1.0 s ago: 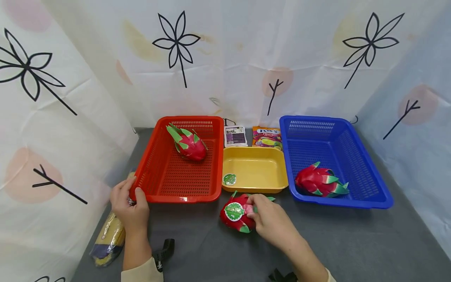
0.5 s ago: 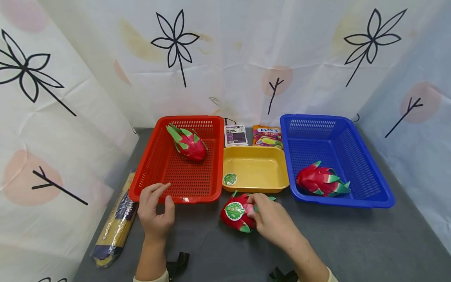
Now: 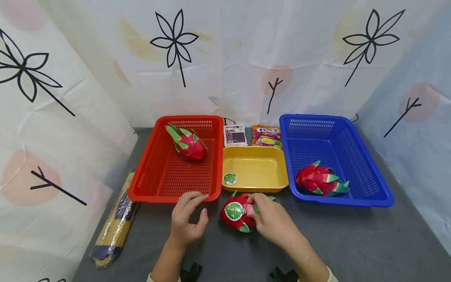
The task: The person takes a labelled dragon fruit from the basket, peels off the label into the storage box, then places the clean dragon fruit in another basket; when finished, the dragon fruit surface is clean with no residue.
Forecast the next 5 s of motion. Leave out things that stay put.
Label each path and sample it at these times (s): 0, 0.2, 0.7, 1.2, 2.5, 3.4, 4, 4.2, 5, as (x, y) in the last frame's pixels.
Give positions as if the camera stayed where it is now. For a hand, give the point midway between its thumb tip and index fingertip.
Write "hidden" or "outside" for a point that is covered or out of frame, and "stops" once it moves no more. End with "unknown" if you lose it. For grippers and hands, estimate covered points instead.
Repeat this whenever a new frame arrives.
round green and white label: (235, 211) (235, 211) (235, 211) (235, 211) (231, 215) (238, 174) (237, 150) (237, 151) (230, 158)
left hand: (204, 205) (214, 210) (228, 216) (233, 215) (232, 216) (233, 215) (232, 211) stops
right hand: (247, 212) (247, 213) (248, 215) (245, 213) (232, 212) (246, 168) (243, 146) (242, 147) (234, 157)

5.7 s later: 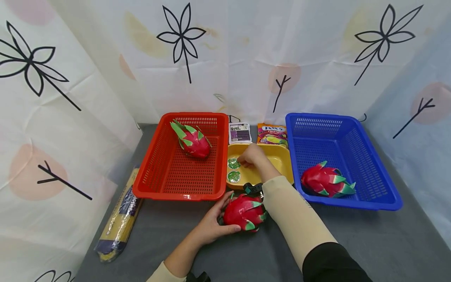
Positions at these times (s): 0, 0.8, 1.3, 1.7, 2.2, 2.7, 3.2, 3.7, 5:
red dragon fruit with green tips: (245, 212) (246, 213) (246, 212) (247, 213) (246, 216) (251, 226) (267, 203) (298, 153) (322, 140)
left hand: (236, 208) (236, 208) (236, 210) (236, 212) (236, 216) (240, 223) (251, 198) (280, 152) (315, 135)
right hand: (239, 162) (247, 142) (302, 144) (333, 151) (369, 162) (391, 178) stops

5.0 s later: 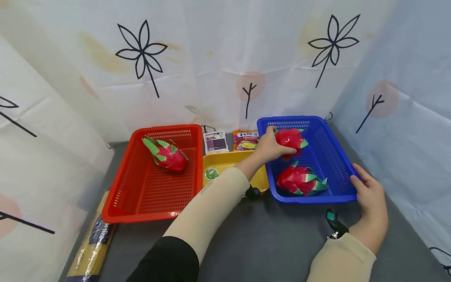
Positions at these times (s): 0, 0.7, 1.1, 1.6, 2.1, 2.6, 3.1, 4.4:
red dragon fruit with green tips: (290, 142) (291, 149) (290, 153) (287, 154) (283, 155) stops
left hand: (284, 137) (288, 145) (288, 157) (284, 153) (283, 140) (241, 139) (180, 149) (94, 182)

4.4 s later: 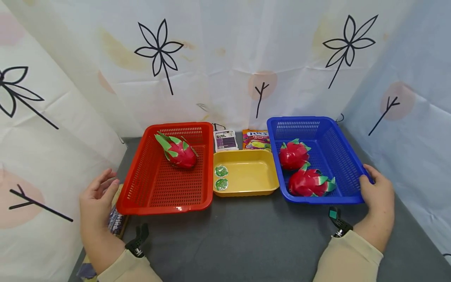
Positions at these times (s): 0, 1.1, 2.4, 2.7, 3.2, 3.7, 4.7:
left hand: (111, 175) (124, 179) stops
right hand: (369, 171) (348, 148) (226, 158) (210, 151) (194, 147) (183, 144) (178, 153)

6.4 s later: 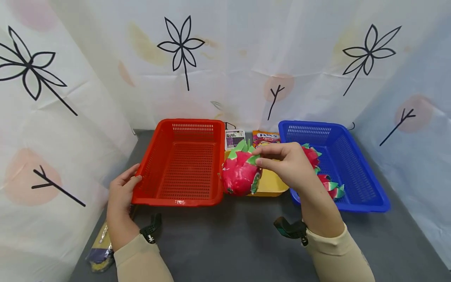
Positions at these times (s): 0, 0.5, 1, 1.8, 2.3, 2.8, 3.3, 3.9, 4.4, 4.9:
pink dragon fruit with long green leaves: (241, 172) (265, 212) (265, 229) (257, 235) (249, 229) (249, 223) (249, 219) (249, 218) (248, 216) (246, 213)
round green and white label: (256, 183) (278, 227) (273, 244) (263, 247) (250, 236) (245, 225) (244, 220) (243, 216) (240, 212) (239, 209)
left hand: (136, 169) (136, 169) (137, 169) (134, 169) (135, 159) (204, 183) (239, 215) (245, 220) (244, 217) (243, 215)
right hand: (253, 157) (280, 200) (273, 222) (260, 225) (251, 213) (248, 204) (248, 200) (247, 197) (255, 200) (250, 220)

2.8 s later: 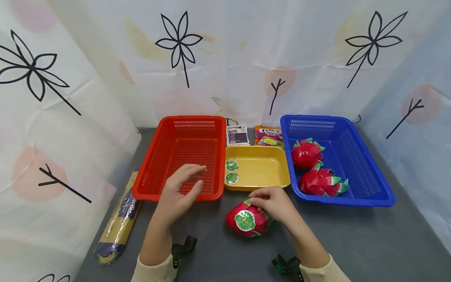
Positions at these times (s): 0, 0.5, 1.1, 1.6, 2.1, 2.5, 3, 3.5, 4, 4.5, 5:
pink dragon fruit with long green leaves: (248, 219) (249, 215) (249, 214) (247, 212) stops
round green and white label: (245, 221) (244, 215) (243, 212) (241, 208) (239, 205) (240, 205) (241, 206) (242, 207) (250, 192) (253, 166) (249, 163)
left hand: (203, 179) (238, 210) (245, 215) (244, 213) (243, 211) (245, 212) (245, 213) (246, 214) (245, 214) (243, 213) (241, 211)
right hand: (249, 200) (248, 196) (247, 193) (254, 196) (250, 215) (248, 212) (249, 210) (248, 210) (258, 196) (260, 166) (251, 162)

